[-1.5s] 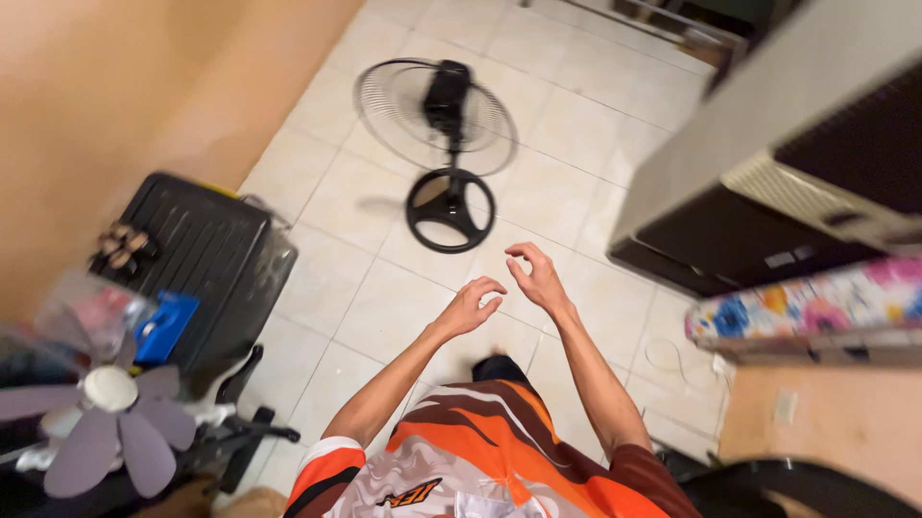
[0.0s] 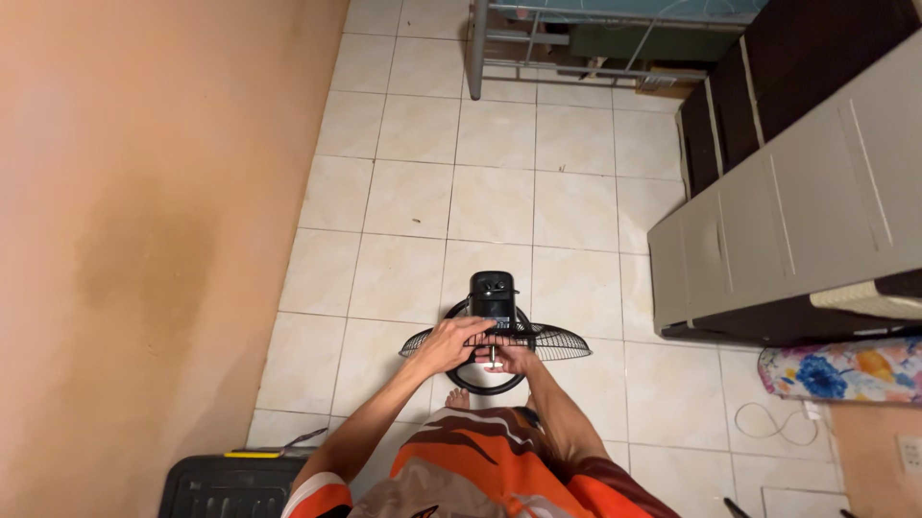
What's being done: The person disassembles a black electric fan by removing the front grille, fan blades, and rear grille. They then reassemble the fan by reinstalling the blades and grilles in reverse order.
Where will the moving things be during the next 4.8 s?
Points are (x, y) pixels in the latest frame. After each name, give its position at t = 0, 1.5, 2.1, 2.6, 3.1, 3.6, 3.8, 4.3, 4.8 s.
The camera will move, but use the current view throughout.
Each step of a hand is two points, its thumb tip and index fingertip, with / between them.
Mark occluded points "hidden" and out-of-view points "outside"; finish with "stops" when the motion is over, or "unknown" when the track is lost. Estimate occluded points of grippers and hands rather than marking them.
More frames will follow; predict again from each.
black wire rear fan grille: (494, 342) (499, 333) (499, 337) (494, 343) (508, 362) (501, 360) stops
left hand: (469, 344)/(492, 322) (483, 343)/(495, 316) (467, 342)/(494, 316) (474, 345)/(490, 322) (486, 345)/(480, 334) (488, 344)/(480, 330) (484, 344)/(477, 331) (478, 341)/(472, 330) (475, 341)/(474, 331)
right hand: (477, 332)/(468, 341) (501, 327)/(491, 325) (488, 334)/(503, 332) (503, 333)/(486, 331) (499, 341)/(490, 345) (492, 341)/(477, 341) (478, 345)/(477, 346) (498, 340)/(489, 338) (512, 347)/(497, 351)

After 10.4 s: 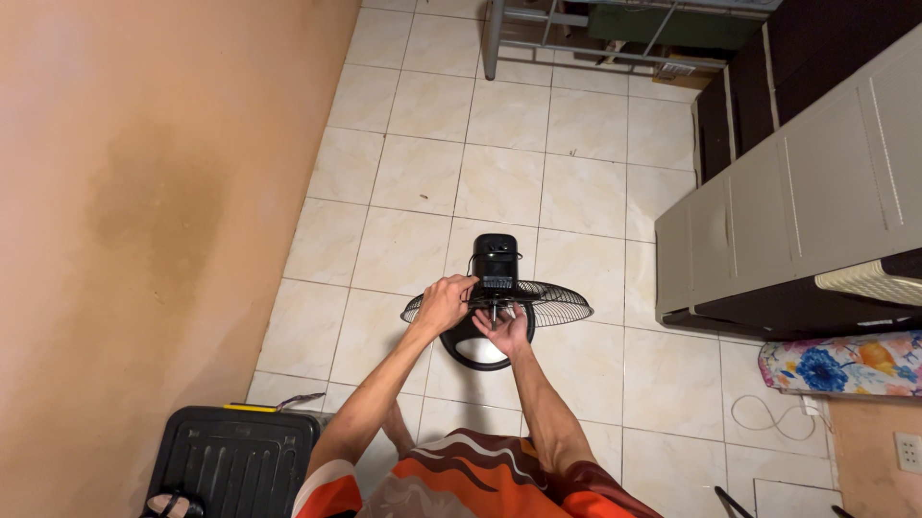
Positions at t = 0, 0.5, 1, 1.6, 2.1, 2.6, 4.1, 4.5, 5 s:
black wire rear fan grille: (496, 299) (496, 301) (495, 303) (495, 304) (490, 327) (565, 398) outside outside outside
black plastic grille lock nut: (496, 304) (496, 305) (496, 306) (494, 313) (489, 337) (558, 430) outside outside outside
left hand: (460, 297)/(475, 279) (460, 299)/(475, 280) (460, 299)/(474, 282) (456, 304)/(472, 284) (449, 319)/(472, 301) (529, 338)/(550, 336) outside outside outside
right hand: (510, 298)/(489, 296) (504, 294)/(489, 294) (508, 296)/(487, 296) (497, 299)/(494, 296) (496, 322)/(489, 324) (571, 425)/(561, 415) outside outside outside

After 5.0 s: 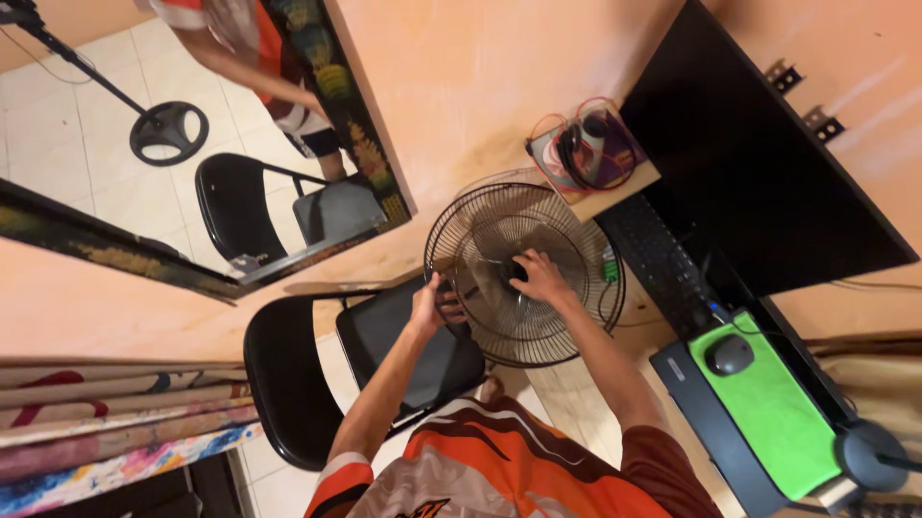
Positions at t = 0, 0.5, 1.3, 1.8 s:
black wire rear fan grille: (523, 275) (521, 271) (539, 276) (544, 270)
black plastic grille lock nut: (519, 269) (514, 262) (538, 270) (538, 270)
left hand: (434, 271)/(447, 275) (448, 277)/(446, 274) (453, 288)/(437, 265) (433, 307)/(427, 294)
right hand: (511, 283)/(516, 256) (513, 279)/(513, 251) (538, 295)/(548, 257) (626, 293)/(634, 279)

